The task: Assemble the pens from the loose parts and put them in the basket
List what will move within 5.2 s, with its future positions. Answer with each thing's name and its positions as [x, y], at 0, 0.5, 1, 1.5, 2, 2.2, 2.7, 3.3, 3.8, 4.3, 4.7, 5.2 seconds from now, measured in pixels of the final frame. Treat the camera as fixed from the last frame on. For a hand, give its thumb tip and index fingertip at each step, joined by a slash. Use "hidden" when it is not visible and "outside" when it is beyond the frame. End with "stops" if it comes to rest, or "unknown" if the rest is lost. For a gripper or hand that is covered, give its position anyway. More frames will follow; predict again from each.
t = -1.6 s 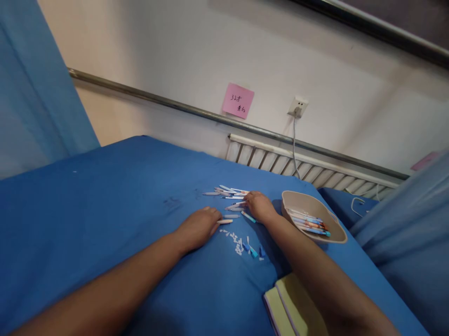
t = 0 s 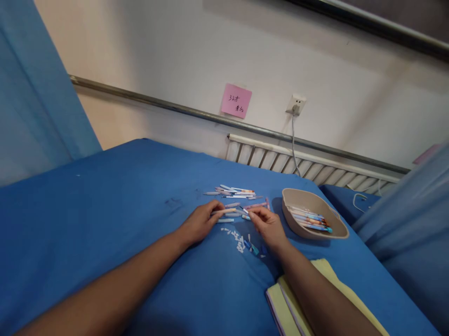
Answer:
cream pen barrel: [224, 211] [230, 210] [229, 219] [235, 230] [236, 221] [234, 219] [227, 195] stops
thin white ink refill: [245, 210] [243, 213] [246, 222] [247, 234] [245, 218] [248, 213] [250, 195] [249, 196] [249, 197] [246, 199] stops
left hand: [225, 212]/[226, 214] [227, 211]/[228, 213] [231, 222]/[233, 221] [240, 233]/[241, 234] [236, 226]/[235, 226] [231, 223]/[233, 225] [227, 200]/[228, 202] stops
right hand: [250, 214]/[248, 215] [248, 215]/[247, 217] [253, 211]/[246, 218] [250, 215]/[239, 220] [247, 214]/[244, 217] [258, 206]/[255, 211] [260, 189]/[259, 193] [257, 189]/[257, 195] [257, 189]/[256, 195] [254, 191]/[254, 196] [252, 192]/[252, 197] [251, 193]/[251, 197]

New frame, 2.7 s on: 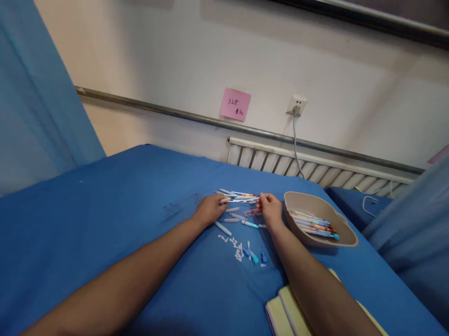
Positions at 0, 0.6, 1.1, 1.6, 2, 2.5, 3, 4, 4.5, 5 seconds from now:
cream pen barrel: [224, 201] [229, 201] [229, 201] [228, 201] [226, 199] [225, 202] [225, 202] [222, 220] [225, 214] [230, 216]
thin white ink refill: [250, 200] [249, 201] [249, 201] [245, 203] [243, 204] [242, 203] [242, 201] [240, 226] [244, 218] [249, 219]
left hand: [226, 205]/[227, 207] [231, 206]/[229, 209] [232, 206]/[229, 209] [232, 206]/[230, 209] [230, 204]/[228, 208] [229, 207]/[228, 209] [229, 204]/[229, 207] [236, 226]/[234, 222] [230, 218]/[234, 221] [229, 216]/[232, 227]
right hand: [260, 193]/[260, 198] [257, 193]/[258, 199] [256, 193]/[257, 200] [253, 195]/[254, 201] [252, 197]/[252, 202] [250, 198]/[251, 202] [251, 197]/[251, 201] [250, 227]/[249, 230] [259, 223]/[258, 225] [262, 221]/[262, 223]

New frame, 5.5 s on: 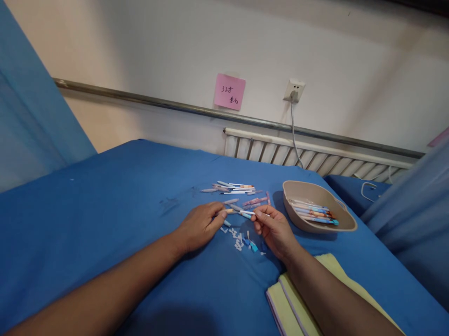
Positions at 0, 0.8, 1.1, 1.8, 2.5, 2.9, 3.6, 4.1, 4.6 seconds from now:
cream pen barrel: [227, 212] [238, 229] [243, 231] [224, 218] [224, 218] [228, 210] [235, 220] [234, 221] [236, 226]
thin white ink refill: [244, 211] [245, 228] [253, 226] [233, 198] [233, 198] [237, 199] hidden hidden hidden
light blue upper pen barrel: [246, 216] [246, 216] [246, 216] [246, 216] [246, 216] [256, 203] [250, 215] [252, 217] [251, 223]
left hand: [228, 212]/[227, 221] [241, 231]/[235, 245] [244, 232]/[244, 246] [230, 211]/[235, 216] [230, 211]/[236, 214] [231, 213]/[234, 216] [238, 223]/[235, 231] [236, 222]/[234, 232] [237, 227]/[235, 238]
right hand: [257, 212]/[257, 214] [250, 222]/[239, 215] [262, 218]/[241, 207] [266, 208]/[265, 206] [252, 221]/[248, 215] [263, 205]/[257, 207] [257, 211]/[255, 216] [253, 218]/[250, 217] [247, 227]/[243, 224]

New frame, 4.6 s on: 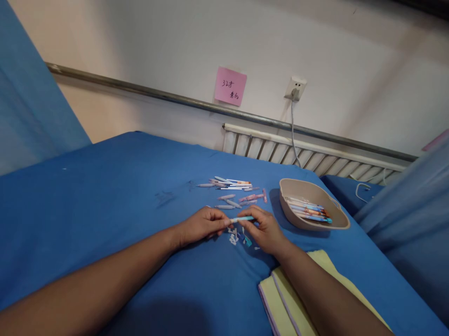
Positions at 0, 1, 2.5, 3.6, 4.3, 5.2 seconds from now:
cream pen barrel: [231, 220] [224, 217] [222, 206] [222, 205] [227, 218] [228, 220]
light blue upper pen barrel: [246, 218] [246, 217] [231, 198] [229, 198] [238, 213] [241, 216]
left hand: [232, 222]/[230, 232] [232, 218]/[230, 213] [225, 203]/[231, 209] [226, 206]/[228, 211] [232, 220]/[231, 223] [233, 222]/[233, 228]
right hand: [242, 222]/[238, 219] [243, 219]/[240, 218] [245, 227]/[249, 228] [255, 231]/[251, 229] [254, 209]/[252, 211] [247, 212]/[251, 215]

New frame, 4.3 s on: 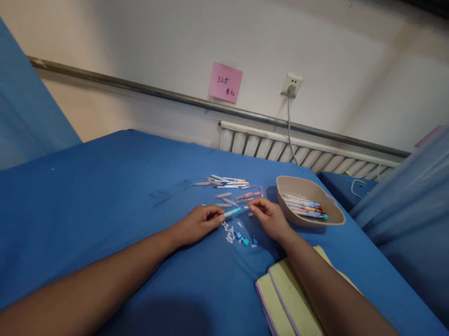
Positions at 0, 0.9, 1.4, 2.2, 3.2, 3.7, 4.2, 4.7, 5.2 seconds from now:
small white clicker insert: [246, 207] [245, 211] [242, 204] [240, 200] [241, 201] hidden hidden hidden hidden
dark blue pen cap with clip: [238, 234] [238, 234] [238, 234] [238, 231] [245, 206] [247, 205] [246, 206] [243, 211] [246, 205]
right hand: [250, 208]/[248, 209] [243, 210]/[247, 213] [244, 214]/[247, 215] [240, 235]/[237, 230] [248, 209]/[250, 206] [254, 204]/[251, 201] [252, 206]/[249, 202] [249, 209]/[245, 206] [257, 199]/[246, 196]

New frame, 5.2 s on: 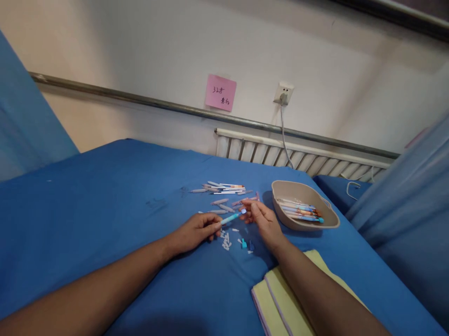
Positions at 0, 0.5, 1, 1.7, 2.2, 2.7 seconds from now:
cream pen barrel: [220, 223] [263, 193] [309, 186] [305, 206] [308, 208] [297, 213]
light blue upper pen barrel: [231, 217] [273, 186] [321, 185] [315, 208] [318, 208] [315, 213]
dark blue pen cap with clip: [242, 212] [284, 177] [336, 185] [326, 209] [327, 209] [327, 213]
left hand: [224, 226]/[224, 231] [267, 198]/[264, 202] [310, 188]/[305, 190] [303, 208]/[299, 206] [307, 208]/[301, 206] [279, 198]/[274, 200]
right hand: [252, 206]/[243, 203] [250, 198]/[243, 205] [243, 205]/[238, 209] unknown

